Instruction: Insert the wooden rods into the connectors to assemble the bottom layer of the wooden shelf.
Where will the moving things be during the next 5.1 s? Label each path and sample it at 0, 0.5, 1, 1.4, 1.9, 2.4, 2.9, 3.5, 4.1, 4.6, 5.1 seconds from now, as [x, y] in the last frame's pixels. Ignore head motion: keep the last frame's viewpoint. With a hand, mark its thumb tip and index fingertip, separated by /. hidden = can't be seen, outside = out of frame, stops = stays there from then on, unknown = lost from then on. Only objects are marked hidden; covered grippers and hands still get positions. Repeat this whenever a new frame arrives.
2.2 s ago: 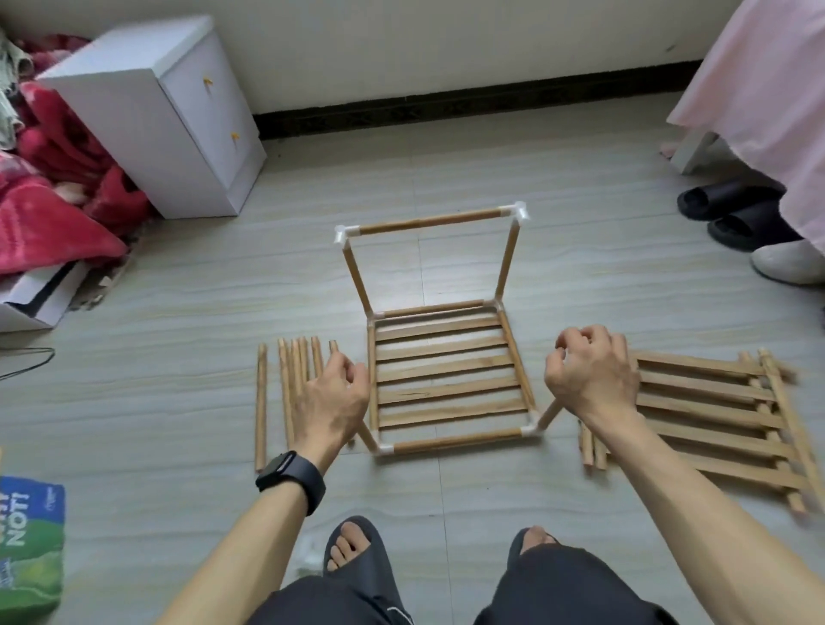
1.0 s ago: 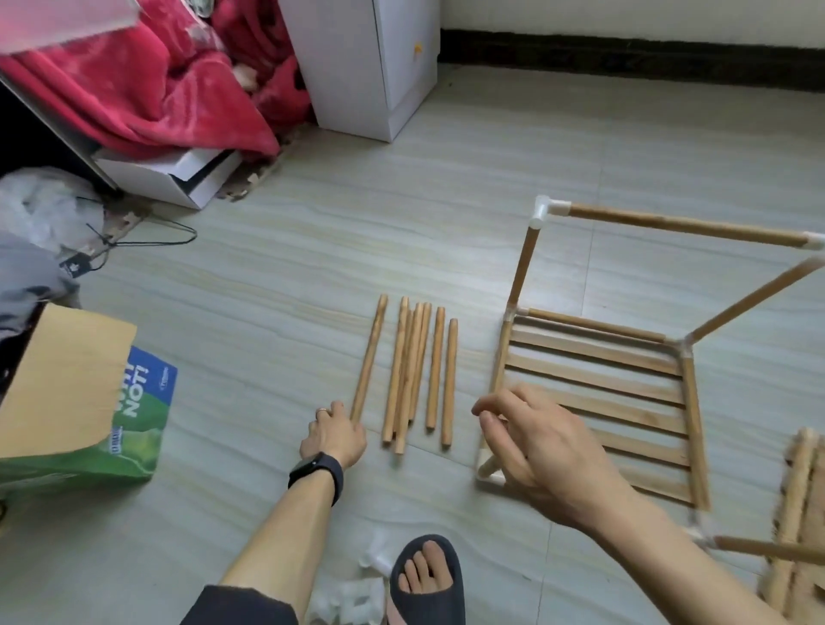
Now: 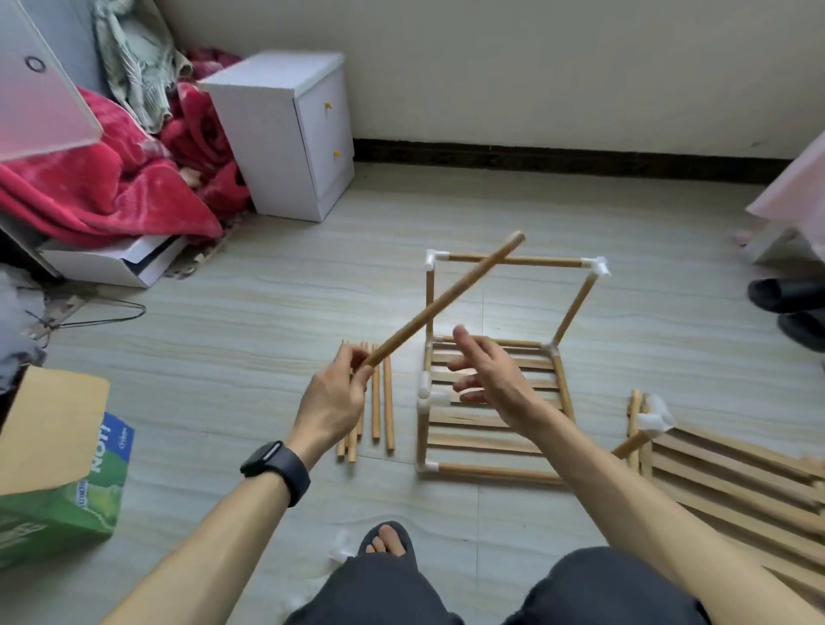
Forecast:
wooden shelf frame with white connectors: [516, 363] [516, 363] [505, 382] [504, 380] [503, 380] [515, 395] [523, 386] [535, 387] [529, 387] [533, 386] [525, 389]
long wooden rod: [441, 303] [603, 422] [563, 447] [553, 440] [543, 423] [537, 419] [522, 418] [511, 421] [510, 418] [496, 420] [523, 426]
left hand: [367, 362]/[368, 358] [433, 354]/[416, 355] [439, 369]/[439, 379] [432, 379]/[431, 389] [423, 380]/[426, 389] [427, 365]/[425, 375] [657, 450]/[649, 406] [652, 450]/[622, 437] [661, 441]/[622, 441] [649, 452]/[620, 443] [452, 338]/[442, 343]
right hand: [455, 328]/[448, 342] [591, 393]/[577, 413] [557, 424]/[548, 439] [540, 422]/[529, 431] [523, 406]/[519, 413] [595, 429]/[567, 448] [664, 418]/[619, 430] [677, 418]/[637, 453] [673, 414]/[643, 451] [672, 412]/[632, 453] [658, 416]/[638, 423]

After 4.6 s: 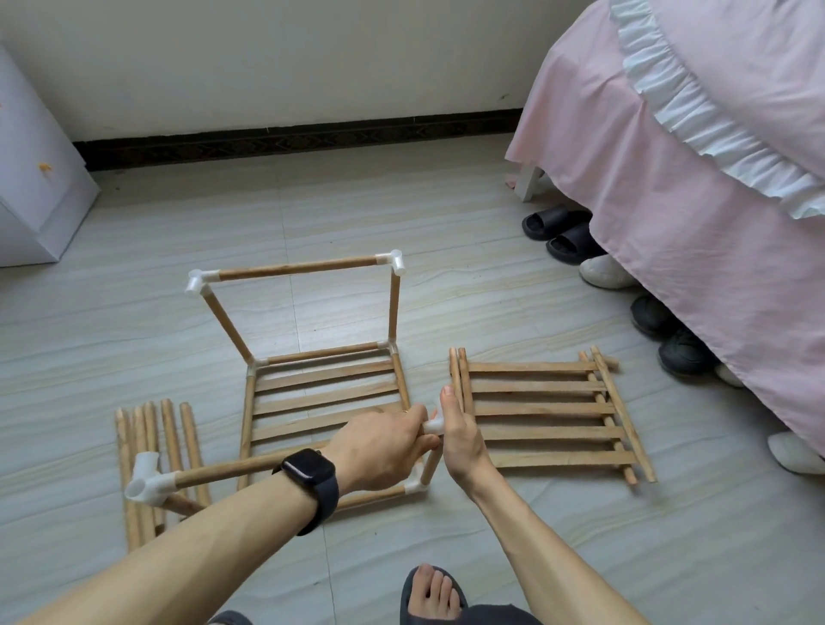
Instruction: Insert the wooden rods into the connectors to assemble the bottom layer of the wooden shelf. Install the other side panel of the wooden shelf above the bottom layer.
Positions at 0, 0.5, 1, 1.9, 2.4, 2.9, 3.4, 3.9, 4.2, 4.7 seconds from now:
wooden shelf frame with white connectors: [326, 399] [325, 402] [324, 406] [328, 420] stops
long wooden rod: [290, 456] [317, 454] [318, 447] [315, 478] stops
slatted wooden panel: [544, 408] [544, 408] [544, 408] [544, 408] [544, 408] [544, 407] [562, 401] [513, 215] [278, 239] [260, 321]
left hand: [435, 433]/[412, 432] [196, 387]/[190, 396] [172, 428]/[198, 420] [347, 379]/[339, 363] [475, 413]/[463, 407] [475, 422]/[462, 422] [469, 396]/[466, 407] [390, 241]/[393, 269] [145, 240]/[152, 269] [121, 390]/[158, 410]
right hand: [447, 384]/[426, 436] [441, 388]/[427, 402] [419, 385]/[415, 399] [469, 395]/[461, 421] [499, 453]/[499, 465] [506, 439]/[501, 457] [526, 417]/[527, 422] [453, 283]/[439, 291] [401, 277]/[400, 296] [409, 341]/[407, 372]

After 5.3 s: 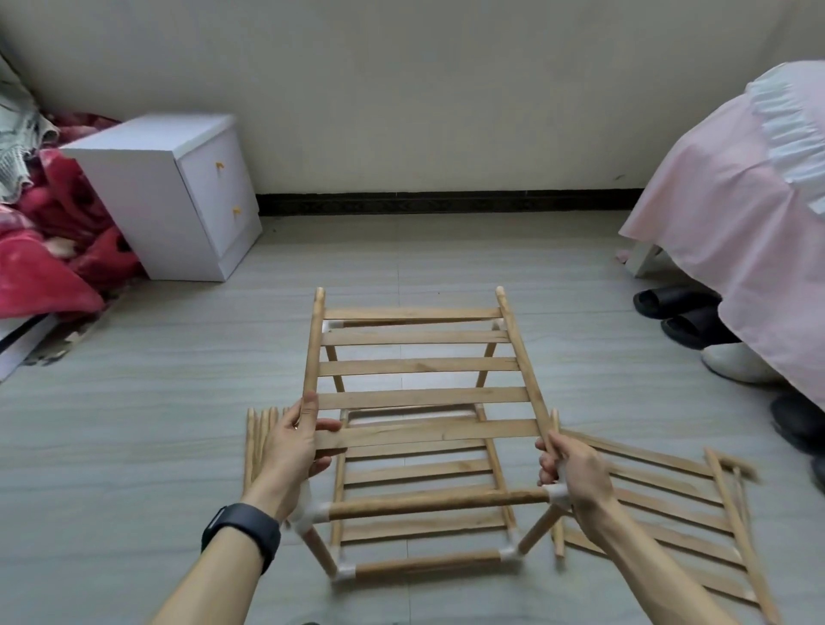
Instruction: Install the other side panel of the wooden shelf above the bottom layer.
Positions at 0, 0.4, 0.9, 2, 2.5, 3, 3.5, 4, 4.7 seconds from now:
wooden shelf frame with white connectors: [419, 470] [419, 470] [420, 474] [403, 474] [422, 455] [417, 456] [415, 458] [416, 457] [398, 449]
long wooden rod: [436, 503] [436, 503] [436, 503] [436, 503] [463, 480] [462, 483] [458, 483] [460, 478] [448, 465]
slatted wooden panel: [419, 366] [429, 374] [424, 381] [402, 380] [398, 369] [381, 375] [379, 375] [392, 371] [362, 372]
left hand: [308, 392]/[321, 404] [321, 398]/[330, 410] [324, 430]/[334, 445] [290, 428]/[308, 444] [329, 453]/[352, 471] [330, 446]/[345, 487] [333, 464]/[360, 475] [333, 405]/[348, 429] [322, 417]/[337, 439]
right hand: [553, 436]/[535, 453] [552, 422]/[541, 471] [546, 419]/[547, 462] [513, 431]/[544, 429] [312, 529]/[362, 511] [316, 528]/[378, 521] [320, 513]/[358, 506] [332, 504]/[356, 510] [327, 499]/[358, 510]

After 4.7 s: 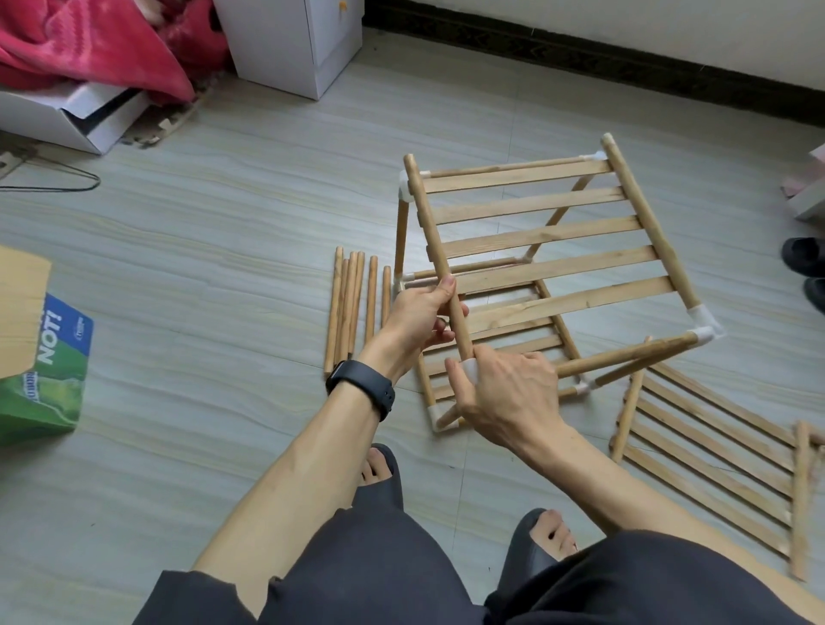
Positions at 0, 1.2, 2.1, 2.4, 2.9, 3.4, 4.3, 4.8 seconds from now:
wooden shelf frame with white connectors: [496, 329] [501, 328] [512, 316] [537, 303] [548, 322] [543, 315] [547, 311] [545, 302]
long wooden rod: [590, 362] [610, 355] [624, 348] [651, 338] [601, 352] [595, 344] [619, 336] [624, 328]
slatted wooden panel: [541, 236] [530, 234] [532, 229] [559, 224] [567, 228] stops
left hand: [452, 275]/[463, 301] [447, 281]/[463, 311] [451, 279]/[457, 310] [470, 260]/[470, 290] [543, 361]/[522, 278] [472, 333]/[491, 272] [470, 318]/[469, 285] [470, 332]/[473, 266]
right hand: [451, 356]/[476, 375] [470, 359]/[489, 383] [454, 374]/[492, 366] [508, 372]/[531, 359] [598, 376]/[624, 287] [636, 365]/[633, 306] [630, 354]/[635, 324] [628, 354]/[631, 309]

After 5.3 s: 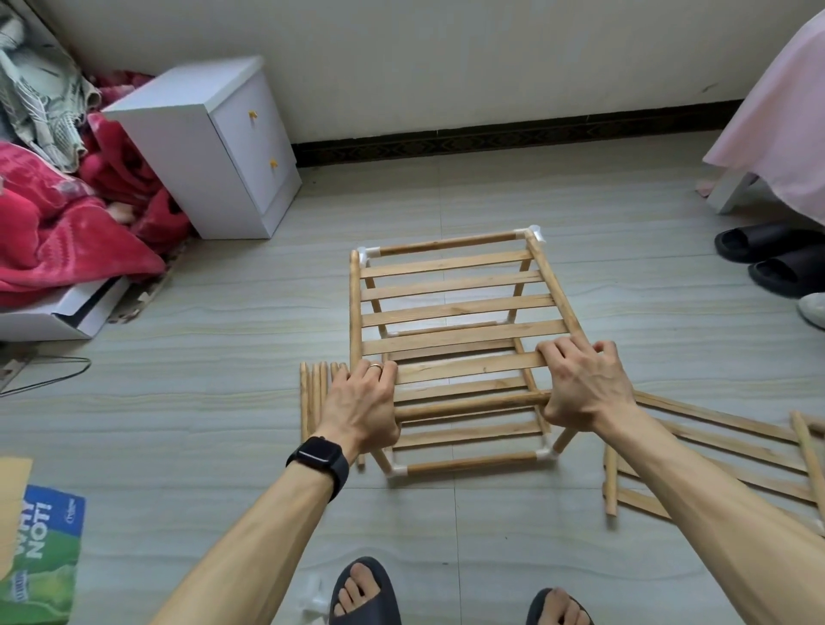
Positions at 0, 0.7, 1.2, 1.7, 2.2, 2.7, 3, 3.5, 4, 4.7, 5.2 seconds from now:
wooden shelf frame with white connectors: [460, 374] [466, 374] [493, 358] [500, 379] [493, 367] [485, 363] [481, 356] [478, 347] [477, 353] [478, 359] [467, 373]
long wooden rod: [470, 405] [580, 358] [392, 320] stops
slatted wooden panel: [458, 309] [474, 317] [497, 302] [511, 324] [502, 315] [493, 312] [487, 305] [492, 286] [482, 286] [476, 306] [477, 325]
left hand: [383, 410]/[386, 381] [365, 315]/[351, 292] [435, 380]/[426, 391] [481, 438]/[479, 446] [476, 431]/[468, 441] [444, 414]/[471, 441] [449, 401]/[489, 417] [348, 327]/[333, 331] [381, 345]/[371, 357] [393, 389]/[385, 383] [494, 469]/[501, 423]
right hand: [554, 394]/[545, 361] [514, 409]/[574, 366] [604, 332]/[634, 326] [484, 411]/[475, 427] [479, 399]/[468, 410] [470, 398]/[462, 409] [468, 392]/[460, 406] [557, 364]/[555, 379] [584, 337]/[602, 331] [409, 432]/[439, 426] [493, 465]/[501, 438]

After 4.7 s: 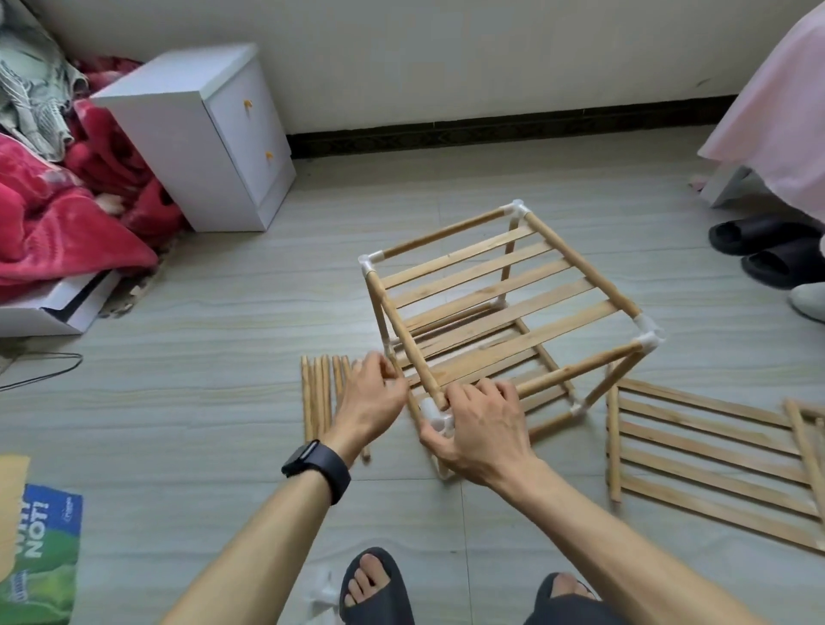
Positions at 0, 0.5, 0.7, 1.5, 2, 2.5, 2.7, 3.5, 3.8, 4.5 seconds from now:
wooden shelf frame with white connectors: [490, 348] [480, 362] [480, 366] [491, 370] [491, 369] [485, 369] [486, 370] [483, 375] stops
slatted wooden panel: [487, 295] [490, 314] [480, 319] [479, 326] [479, 324] [476, 323] [478, 323] [468, 328] [467, 331] [474, 331]
left hand: [404, 379]/[396, 373] [509, 456]/[514, 411] [545, 451]/[562, 400] [583, 455]/[569, 432] [582, 450]/[561, 444] [581, 438]/[545, 428] [584, 438]/[546, 426] [574, 447]/[539, 432] [575, 459]/[537, 435] [570, 450]/[534, 438]
right hand: [423, 421]/[451, 415] [507, 452]/[513, 426] [543, 448]/[549, 415] [581, 448]/[577, 436] [582, 449]/[581, 441] [579, 445]/[584, 437] [581, 446]/[587, 436] [578, 457]/[571, 416] [579, 453]/[571, 414] [575, 450]/[569, 422]

